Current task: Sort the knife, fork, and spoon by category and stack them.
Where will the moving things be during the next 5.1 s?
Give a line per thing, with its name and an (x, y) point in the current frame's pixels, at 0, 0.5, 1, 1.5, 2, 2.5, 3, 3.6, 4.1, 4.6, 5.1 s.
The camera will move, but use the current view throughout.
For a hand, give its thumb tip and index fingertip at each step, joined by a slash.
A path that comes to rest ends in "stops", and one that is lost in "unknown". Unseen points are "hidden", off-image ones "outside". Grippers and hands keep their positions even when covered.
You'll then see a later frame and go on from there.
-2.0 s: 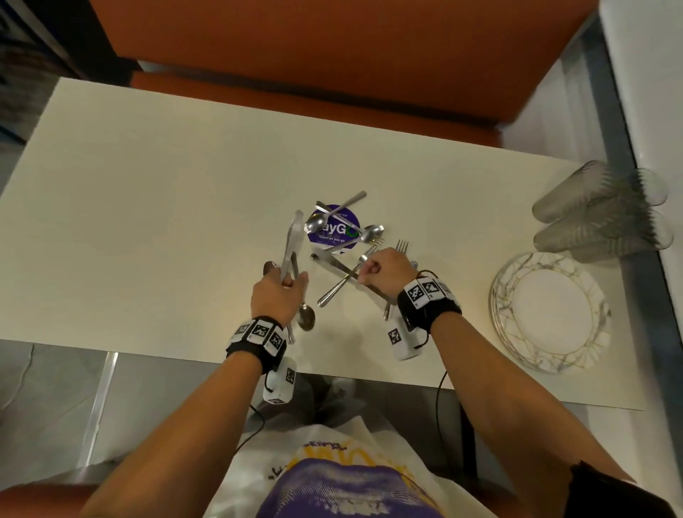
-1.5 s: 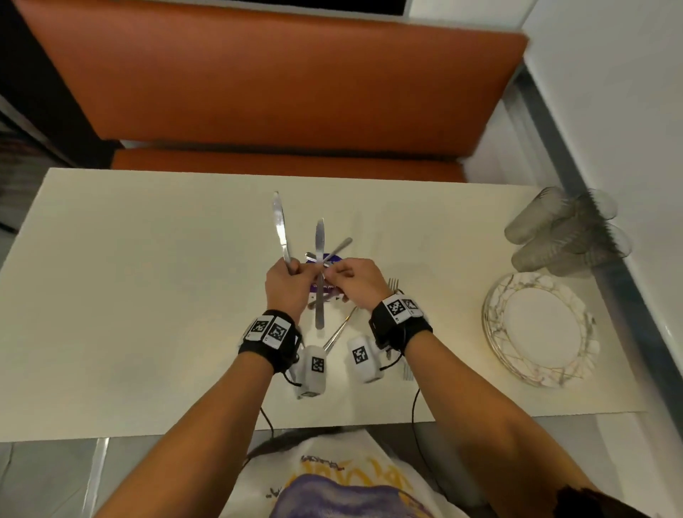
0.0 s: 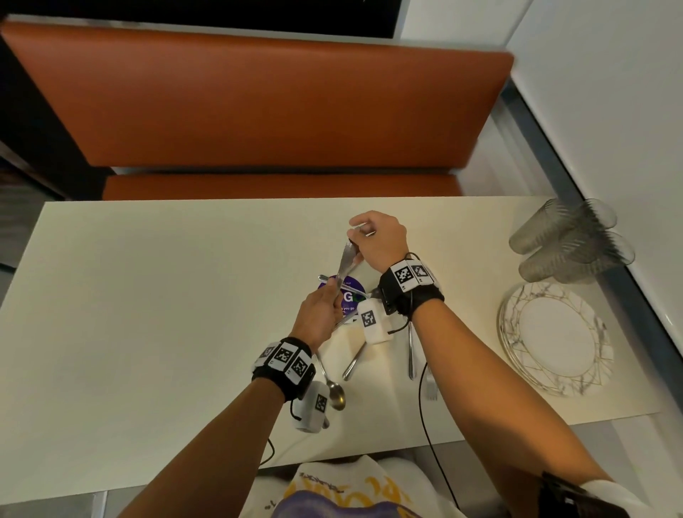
steel table knives: (343, 272) (338, 276) (323, 251) (325, 256) (345, 269) (346, 265) (347, 266) (332, 280) stops
steel spoon: (344, 280) (344, 280) (344, 280) (328, 305) (335, 307) (335, 307) (335, 307) (327, 304) (310, 290) (254, 320) (257, 327)
steel spoon: (307, 382) (307, 382) (307, 382) (307, 382) (307, 382) (307, 382) (307, 382) (307, 382) (307, 382) (307, 382) (289, 369)
left hand: (334, 275)/(337, 302) (330, 276)/(336, 306) (309, 267)/(309, 283) (311, 270)/(306, 278) (331, 279)/(329, 280) (329, 278)/(328, 274) (326, 279)/(327, 268) (279, 301)/(287, 294) (292, 302)/(297, 302) (254, 328)/(264, 331) (254, 336)/(265, 334)
right hand: (353, 230)/(352, 225) (357, 237)/(347, 233) (347, 237)/(339, 234) (345, 304)/(338, 296) (362, 277)/(355, 267) (362, 278)/(361, 276) (363, 277)/(362, 266) (338, 303)/(336, 300) (325, 297)/(323, 295) (293, 340)/(290, 332) (286, 329)/(283, 328)

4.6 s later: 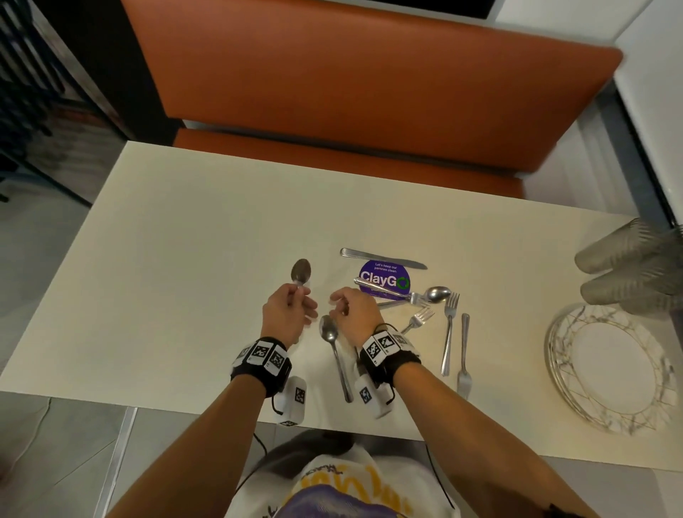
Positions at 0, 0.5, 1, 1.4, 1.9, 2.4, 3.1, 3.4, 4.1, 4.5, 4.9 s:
steel spoon: (299, 284) (300, 292) (329, 287) (321, 296) (319, 306) (314, 285) (317, 264) (349, 274) (362, 283) (367, 281) (372, 283)
steel spoon: (337, 357) (327, 337) (329, 293) hidden hidden hidden hidden hidden hidden hidden hidden
steel spoon: (358, 344) (358, 344) (358, 344) (358, 344) (347, 318) (354, 290) (353, 272) (356, 278) hidden hidden hidden
left hand: (298, 291)/(307, 296) (297, 299)/(308, 299) (323, 290)/(338, 295) (313, 304)/(326, 314) (326, 312)/(326, 324) (342, 303)/(322, 303) (338, 258)/(333, 275) (352, 275)/(360, 296) (351, 291)/(364, 300) (363, 290)/(372, 300) (366, 290)/(376, 301)
right hand: (332, 311)/(331, 302) (329, 299)/(326, 297) (341, 262)/(341, 259) (350, 290)/(354, 296) (349, 331)/(356, 329) (360, 278)/(365, 268) (352, 272)/(351, 273) (356, 275)/(351, 279) (383, 253)/(378, 259) (412, 254)/(403, 251) (440, 289)/(441, 289)

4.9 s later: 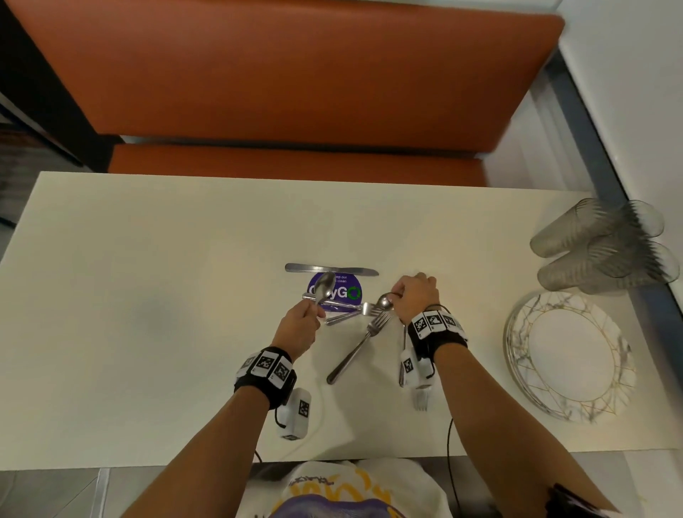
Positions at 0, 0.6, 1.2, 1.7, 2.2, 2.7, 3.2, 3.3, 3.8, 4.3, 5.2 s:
steel spoon: (319, 299) (345, 251) (366, 288) (365, 293) (359, 291) (347, 285) (344, 292) (343, 291) (342, 288) (342, 290) (342, 295)
steel spoon: (365, 310) (406, 264) (377, 287) hidden hidden hidden hidden hidden hidden hidden hidden
left hand: (311, 308)/(323, 319) (335, 258)/(344, 270) (362, 278)/(379, 289) (365, 286)/(380, 287) (353, 290)/(366, 300) (330, 293)/(334, 288) (326, 296)/(329, 290) (325, 294)/(327, 288) (324, 296)/(325, 287) (317, 294)/(323, 288) (300, 308)/(308, 300)
right hand: (392, 296)/(394, 295) (402, 245)/(408, 243) (382, 241)/(386, 235) (382, 243)/(373, 237) (377, 247)/(370, 243) (384, 270)/(376, 270) (378, 286)/(372, 283) (378, 285)/(372, 282) (379, 283)/(375, 280) (397, 290)/(388, 286) (365, 318)/(359, 307)

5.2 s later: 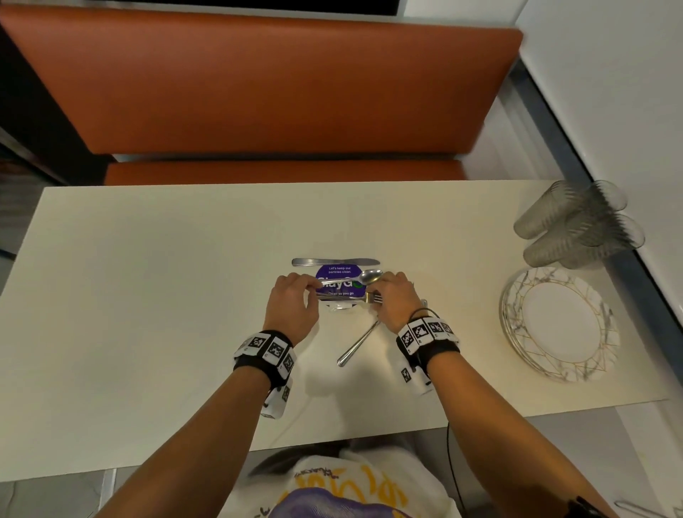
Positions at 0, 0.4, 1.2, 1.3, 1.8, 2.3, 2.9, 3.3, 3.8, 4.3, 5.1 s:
steel fork: (348, 298) (369, 267) (345, 275) (347, 275) (374, 273) (376, 276) (374, 284) (374, 281) (386, 286) (384, 289) (392, 296)
steel fork: (361, 341) (361, 341) (367, 334) (366, 336) (379, 270) hidden hidden hidden hidden hidden hidden
steel fork: (419, 311) (419, 311) (419, 311) (419, 311) (419, 311) (419, 311) (419, 311) (432, 310) (425, 274) hidden hidden
left hand: (312, 294)/(319, 287) (360, 278)/(368, 275) (341, 285)/(348, 292) (341, 286)/(350, 294) (364, 279)/(379, 288) (368, 282)/(382, 295) (365, 294)/(377, 301) (366, 290)/(376, 298) (383, 285)/(396, 289) (375, 288)/(393, 295) (381, 304)/(393, 314)
right hand: (372, 301)/(366, 292) (388, 249)/(385, 249) (391, 309)/(395, 304) (393, 310)/(393, 308) (396, 255)/(398, 253) (398, 256)/(394, 253) (415, 281)/(413, 276) (414, 287)/(411, 287) (417, 255)/(417, 254) (410, 261)/(414, 249) (434, 298)/(439, 297)

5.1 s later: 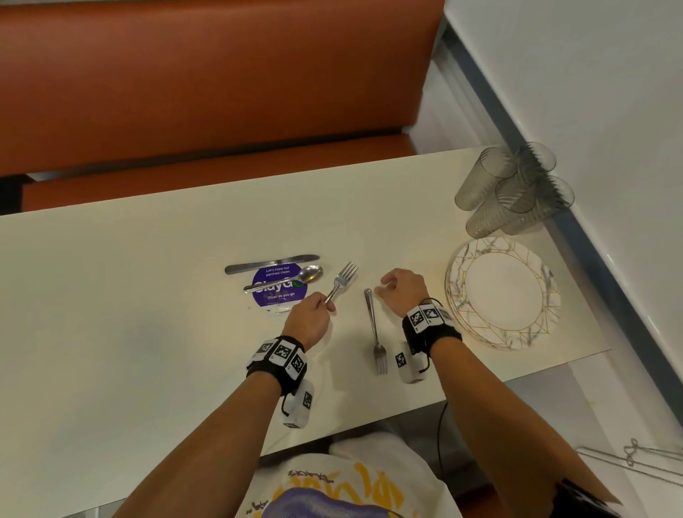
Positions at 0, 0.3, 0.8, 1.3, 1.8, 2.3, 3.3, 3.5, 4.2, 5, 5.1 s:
steel fork: (333, 292) (333, 288) (329, 280) (320, 269) (299, 265) (284, 257) (322, 271) (320, 272) (295, 302) (289, 301) (289, 300)
steel fork: (375, 331) (377, 326) (375, 311) (339, 287) (314, 299) (332, 300) (319, 270) hidden hidden hidden hidden
left hand: (320, 302)/(333, 311) (320, 301)/(333, 307) (321, 293)/(331, 300) (331, 294)/(320, 291) (312, 300)/(296, 295) (289, 262)/(295, 276) (313, 276)/(328, 281) (313, 275)/(328, 280) (276, 313)/(278, 302) (271, 310)/(270, 300) (271, 307)/(269, 298)
right hand: (376, 287)/(382, 285) (362, 298)/(373, 288) (366, 281)/(366, 279) (361, 248)/(362, 251) (351, 283)/(335, 282) (351, 294)/(346, 298) (341, 248)/(346, 245) (338, 248)/(342, 238) (322, 298)/(322, 290) (317, 291)/(320, 286) (316, 290)/(323, 283)

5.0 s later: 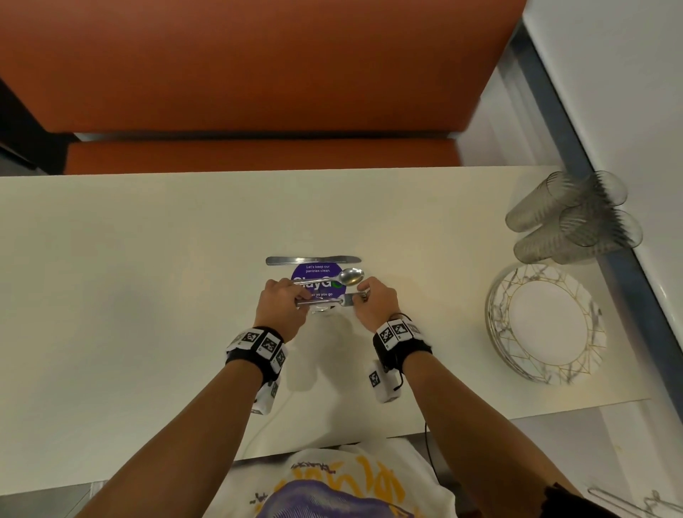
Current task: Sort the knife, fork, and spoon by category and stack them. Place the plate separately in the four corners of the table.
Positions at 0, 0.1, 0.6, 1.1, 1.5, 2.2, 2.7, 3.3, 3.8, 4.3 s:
stack of marbled white plates: (548, 326) (548, 326) (548, 326) (548, 326) (550, 324) (429, 290) (316, 266) (282, 236) (310, 237) (334, 249)
marbled white plate: (551, 324) (551, 324) (551, 324) (551, 324) (551, 322) (431, 286) (373, 249) (418, 221) (409, 214) (420, 212)
left hand: (307, 308)/(307, 298) (309, 305)/(308, 296) (397, 292)/(405, 292) (517, 293)/(502, 275) (509, 314)/(483, 296) (376, 263)/(369, 267) (270, 250)/(248, 262) (229, 233)/(219, 238) (256, 231)/(254, 233) (283, 237)/(271, 247)
right hand: (357, 295)/(359, 291) (356, 295)/(363, 288) (457, 310)/(448, 304) (600, 310)/(592, 299) (578, 317)/(593, 307) (470, 277)/(485, 270) (427, 235)/(430, 228) (456, 240)/(456, 233) (441, 233)/(452, 228) (443, 217)/(447, 210)

